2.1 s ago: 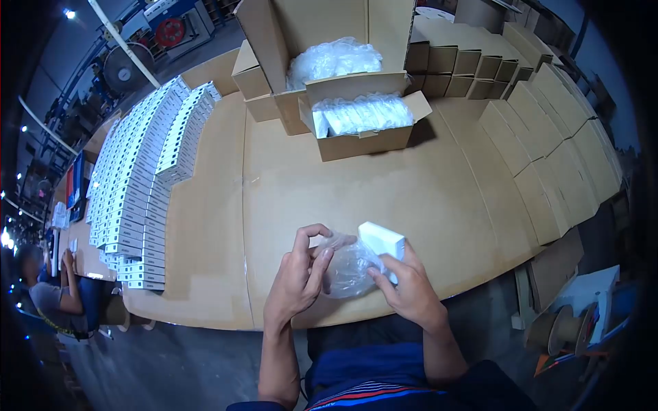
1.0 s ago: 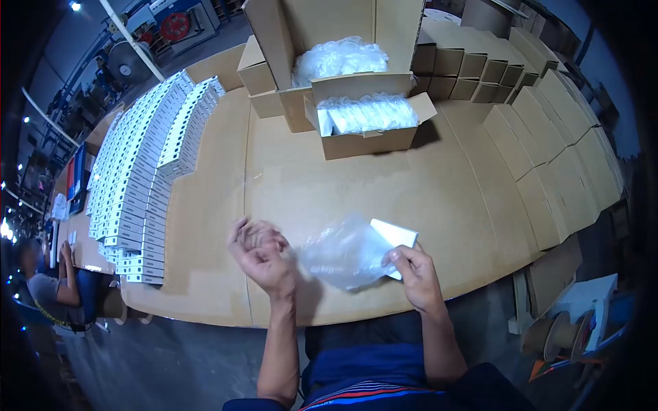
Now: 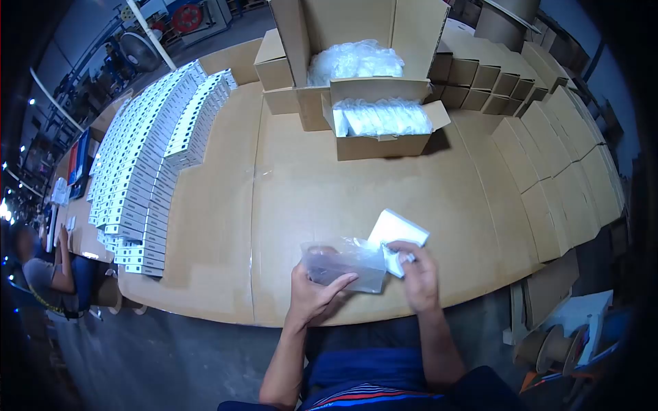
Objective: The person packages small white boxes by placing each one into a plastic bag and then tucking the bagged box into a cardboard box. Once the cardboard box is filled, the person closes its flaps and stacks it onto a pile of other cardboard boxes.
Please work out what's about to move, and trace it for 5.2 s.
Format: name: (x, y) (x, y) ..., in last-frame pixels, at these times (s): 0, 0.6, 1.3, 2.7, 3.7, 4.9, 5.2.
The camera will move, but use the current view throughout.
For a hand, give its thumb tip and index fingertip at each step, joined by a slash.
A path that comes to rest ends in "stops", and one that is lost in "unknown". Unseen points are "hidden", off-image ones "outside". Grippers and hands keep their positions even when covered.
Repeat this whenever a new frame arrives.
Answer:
small white box: (397, 236) (347, 235) (352, 236) (361, 265) (359, 262) (363, 112) (352, 115)
clear plastic bag: (344, 266) (355, 268) (355, 273) (358, 258) (355, 261) (360, 107) (351, 108)
left hand: (354, 276)/(336, 256) (361, 276)/(343, 250) (332, 259)/(340, 251) (342, 252)/(351, 247) (320, 246)/(328, 252) (349, 173)/(315, 125) (363, 154)/(331, 111)
right hand: (398, 255)/(389, 248) (364, 271)/(357, 249) (385, 233)/(360, 227) (378, 251)/(382, 225) (375, 271)/(373, 252) (370, 121)/(376, 109) (353, 122)/(355, 99)

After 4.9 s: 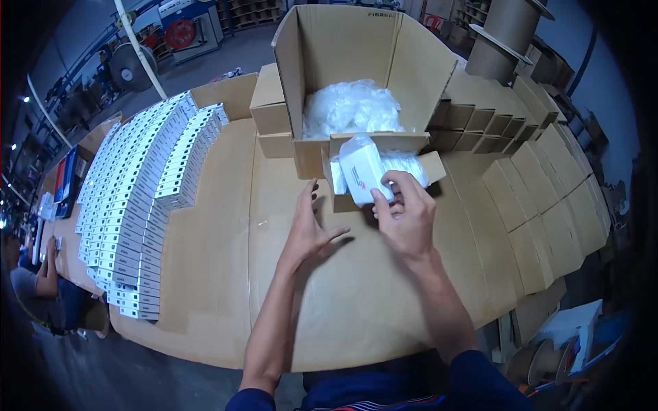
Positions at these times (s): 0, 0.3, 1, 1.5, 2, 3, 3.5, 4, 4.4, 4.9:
small white box: (364, 174) (351, 171) (350, 171) (351, 176) (348, 175) (348, 175) hidden hidden hidden hidden
clear plastic bag: (362, 167) (350, 163) (350, 165) (352, 170) (348, 171) (348, 171) hidden hidden hidden hidden
cardboard box filled with bagged white boxes: (381, 175) (379, 175) (380, 174) (381, 175) (377, 177) (387, 236) (393, 240) stops
left hand: (347, 231)/(313, 180) (360, 209)/(328, 164) (352, 191)/(331, 165) (355, 199)/(335, 167) (352, 189)/(333, 168) (358, 250)/(331, 212) (363, 254)/(351, 236) (359, 261)/(346, 244) (362, 262)/(353, 249) (377, 270)/(390, 253)
right hand: (375, 192)/(382, 180) (354, 185)/(358, 162) (335, 186)/(346, 164) (332, 200)/(350, 172) (411, 200)/(421, 174) (404, 257)/(429, 214) (402, 246)/(420, 223) (431, 253)/(436, 244) (440, 252)/(443, 250) (421, 266)/(420, 254)

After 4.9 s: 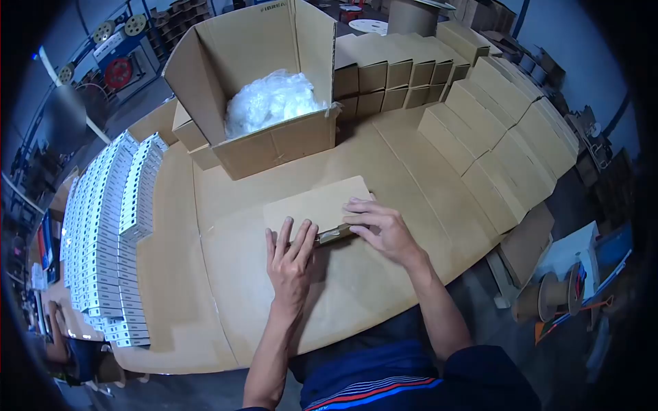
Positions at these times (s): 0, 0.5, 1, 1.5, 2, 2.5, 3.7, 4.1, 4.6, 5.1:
cardboard box filled with bagged white boxes: (320, 211) (318, 212) (314, 212) (316, 214) (321, 213) (321, 208) (493, 90) stops
empty cardboard box: (345, 75) (345, 75) (345, 75) (345, 75) (345, 75) (345, 75) (345, 75) (345, 75) (345, 75) (330, 58)
left hand: (310, 245)/(315, 225) (316, 246)/(318, 233) (320, 242)/(316, 241) (318, 242)/(316, 240) (320, 238)/(311, 235) (316, 233)/(306, 227) (464, 88)/(452, 59) (470, 90)/(461, 65) (458, 93)/(446, 68) (348, 69)/(326, 64)
right hand: (353, 231)/(347, 219) (338, 234)/(339, 230) (340, 232)/(343, 235) (341, 233)/(344, 231) (336, 237)/(341, 234) (337, 227)/(355, 198) (501, 115)/(526, 117) (506, 121)/(522, 121) (510, 124)/(521, 122) (384, 81)/(373, 55)

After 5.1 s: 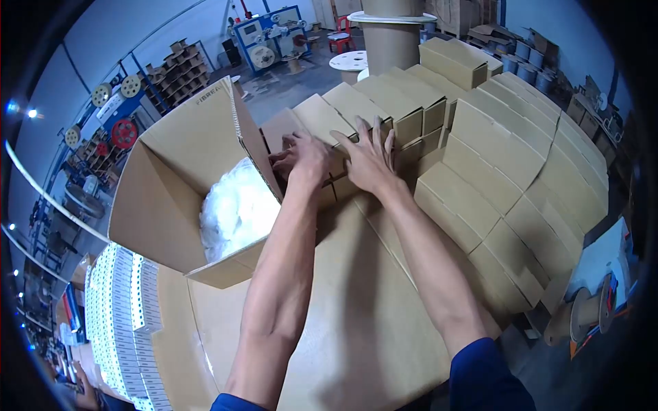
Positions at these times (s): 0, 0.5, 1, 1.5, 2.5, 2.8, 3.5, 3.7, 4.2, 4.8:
empty cardboard box: (287, 144) (299, 183) (324, 374) (295, 387) (254, 303) (256, 290) (256, 290) (254, 292) (256, 296) (269, 275)
left hand: (314, 149)/(288, 147) (341, 206)/(309, 194) (291, 404)/(285, 381) (242, 370)/(240, 356) (211, 311)/(219, 292) (209, 302)/(220, 290) (212, 297)/(220, 288) (216, 302)/(216, 293) (218, 305)/(212, 302) (226, 283)/(218, 275)
right hand: (356, 161)/(335, 131) (366, 163)/(344, 127) (365, 372)/(354, 308) outside/(330, 355) (292, 286)/(284, 260) (313, 258)/(305, 240) (303, 260)/(302, 239) (294, 258)/(298, 241) (280, 256)/(297, 247) (326, 242)/(325, 240)

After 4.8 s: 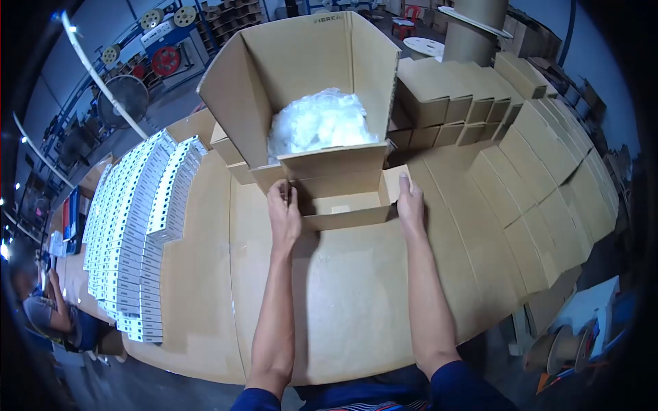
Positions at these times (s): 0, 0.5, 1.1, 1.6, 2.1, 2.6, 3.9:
small white box: hidden hidden hidden (150, 235) (150, 234) (207, 194) (333, 73)
left hand: (292, 190)/(284, 181) (296, 190)/(287, 187) (262, 225)/(240, 211) (166, 247)/(150, 234) (162, 246)/(158, 238) (222, 235)/(211, 218) (290, 68)/(285, 77)
right hand: (403, 174)/(396, 177) (403, 176)/(399, 180) (344, 185)/(346, 168) (181, 233)/(166, 222) (175, 227)/(159, 213) (226, 203)/(215, 199) (309, 95)/(322, 85)

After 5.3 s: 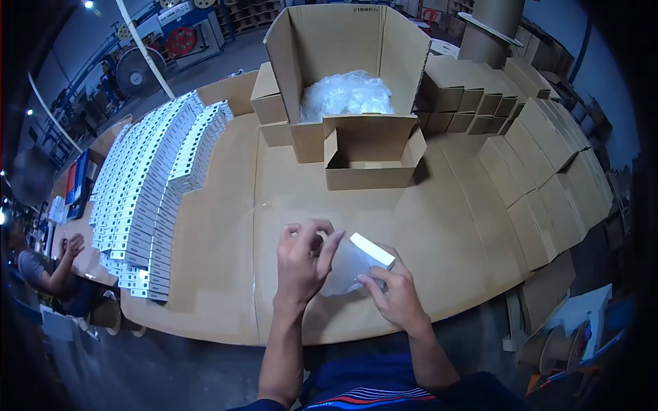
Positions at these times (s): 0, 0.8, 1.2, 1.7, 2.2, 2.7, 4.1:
small white box: (371, 254) (381, 237) (410, 209) (353, 242) (358, 242) (362, 244) (363, 255)
clear plastic bag: (341, 269) (343, 239) (354, 261) (352, 272) (359, 275) (361, 265) (358, 253)
left hand: (337, 234)/(327, 232) (357, 251)/(345, 235) (361, 273)/(348, 254) (357, 277)/(348, 256) (337, 261)/(343, 254) (331, 249)/(343, 241) (329, 243)/(339, 249)
right hand: (360, 280)/(365, 273) (366, 260)/(370, 255) (423, 224)/(444, 198) (375, 247)/(361, 246) (380, 232)/(360, 231) (390, 245)/(387, 240) (371, 265)/(371, 248)

